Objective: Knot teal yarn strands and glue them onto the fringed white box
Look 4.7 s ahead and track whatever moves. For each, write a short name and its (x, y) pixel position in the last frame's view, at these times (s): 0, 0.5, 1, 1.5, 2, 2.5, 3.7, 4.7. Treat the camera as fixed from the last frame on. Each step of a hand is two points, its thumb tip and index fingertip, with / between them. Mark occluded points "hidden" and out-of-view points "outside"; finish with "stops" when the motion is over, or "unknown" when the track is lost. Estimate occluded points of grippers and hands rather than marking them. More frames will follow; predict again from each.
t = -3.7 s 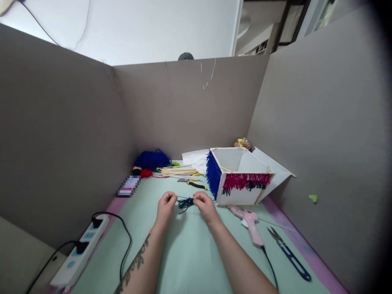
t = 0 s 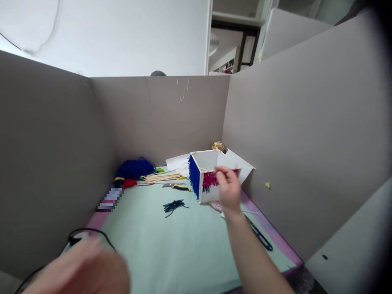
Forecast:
fringed white box: (209, 176) (213, 176) (205, 156) (125, 197) (126, 202) (128, 201) (127, 203) (129, 200)
black and yellow pliers: (178, 187) (178, 187) (178, 187) (177, 186) (175, 185) hidden (194, 161) (205, 181)
yellow-handled pliers: hidden hidden hidden hidden hidden hidden (200, 165) (211, 176)
right hand: (218, 173)/(214, 168) (230, 162)/(231, 166) (225, 140)/(225, 144) (152, 171)/(151, 176) (180, 189)/(180, 180) (171, 181)/(171, 172) (197, 157)/(200, 159) unknown

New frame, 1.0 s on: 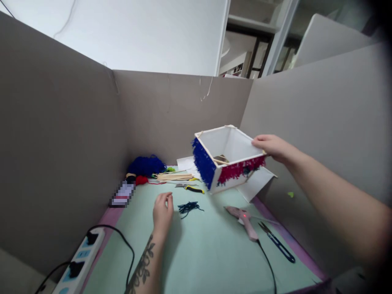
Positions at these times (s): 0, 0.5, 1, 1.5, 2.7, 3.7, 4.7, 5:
bundle of teal yarn strands: (189, 207) (189, 207) (189, 207) (189, 207) (189, 207) (189, 207) (219, 193) (199, 177)
fringed white box: (228, 159) (149, 195) (149, 200) (149, 200) (149, 202) (150, 199) (190, 187) (184, 174)
black and yellow pliers: (190, 188) (190, 187) (190, 186) hidden (210, 163) (222, 184) stops
yellow-handled pliers: hidden hidden hidden hidden (215, 168) (227, 180) stops
left hand: (169, 197)/(171, 195) (131, 197)/(135, 190) (127, 203)/(129, 201) (125, 207)/(127, 203) (124, 207)/(127, 203) (122, 210)/(127, 201) (177, 187)/(180, 185) (173, 171)/(177, 170)
right hand: (251, 145)/(251, 149) (173, 170)/(172, 175) (195, 191)/(194, 181) (183, 181)/(182, 172) (212, 159)/(214, 161) unknown

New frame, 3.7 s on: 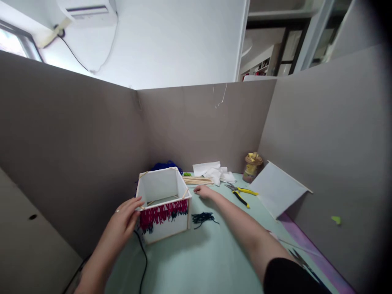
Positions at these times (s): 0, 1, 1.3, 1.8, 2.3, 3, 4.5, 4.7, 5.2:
bundle of teal yarn strands: (203, 218) (233, 207) (212, 186) (251, 196) (256, 231) (223, 209) (232, 213) stops
fringed white box: (164, 204) (203, 196) (198, 181) stops
left hand: (139, 213)/(144, 204) (188, 195)/(192, 193) (185, 178)/(190, 178) (176, 214)/(173, 203) outside/(234, 271) (206, 223)/(206, 228) (210, 216)/(211, 220) (207, 215)/(208, 220) (206, 220)/(209, 222)

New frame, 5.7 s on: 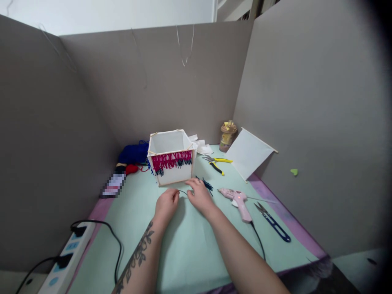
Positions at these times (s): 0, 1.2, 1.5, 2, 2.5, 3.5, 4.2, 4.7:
left hand: (178, 193)/(180, 196) (186, 195)/(185, 200) (181, 190)/(181, 190) (184, 193)/(183, 195) (182, 195)/(181, 197) (186, 194)/(184, 189) (184, 194)/(184, 195) (180, 193)/(182, 193)
right hand: (189, 191)/(183, 186) (183, 192)/(184, 191) (185, 190)/(186, 191) (183, 190)/(183, 189) (181, 192)/(181, 191) (181, 190)/(182, 194) (182, 187)/(184, 191) (237, 163)/(231, 160)

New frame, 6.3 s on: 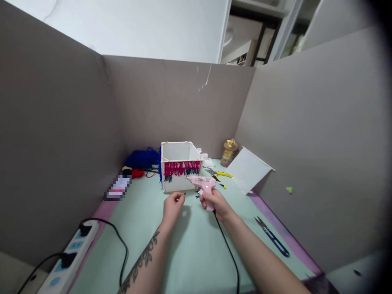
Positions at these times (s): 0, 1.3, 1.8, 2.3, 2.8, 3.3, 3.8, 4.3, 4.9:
pink hot glue gun: (205, 186) (202, 194) (202, 193) (202, 194) (202, 194) (203, 193) (205, 191) (202, 194) (225, 181)
right hand: (202, 194)/(201, 193) (196, 203)/(198, 204) (196, 203)/(197, 204) (196, 203)/(196, 205) (196, 203)/(196, 203) (196, 202)/(199, 205) (198, 200)/(199, 202) (196, 203)/(196, 203) (217, 184)/(216, 186)

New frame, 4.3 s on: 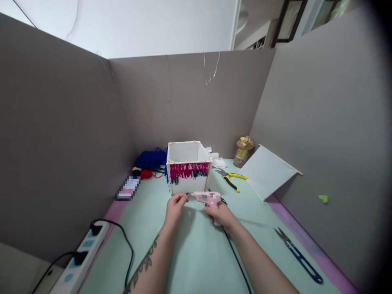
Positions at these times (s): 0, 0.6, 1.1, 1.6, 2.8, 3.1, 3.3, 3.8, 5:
pink hot glue gun: (210, 199) (235, 187) (235, 186) (234, 186) (230, 188) stops
single teal yarn strand: (187, 194) (193, 201) (192, 187) (184, 182) (179, 181) stops
left hand: (187, 196)/(188, 199) (192, 204)/(195, 206) (193, 188)/(193, 190) (183, 185)/(185, 186) (179, 180)/(181, 182) (178, 179)/(180, 182) (178, 179)/(180, 184) (178, 179)/(180, 183) (179, 185)/(180, 190)
right hand: (203, 208)/(204, 208) (226, 188)/(226, 191) (227, 187)/(227, 190) (226, 188)/(225, 190) (223, 190)/(223, 191) stops

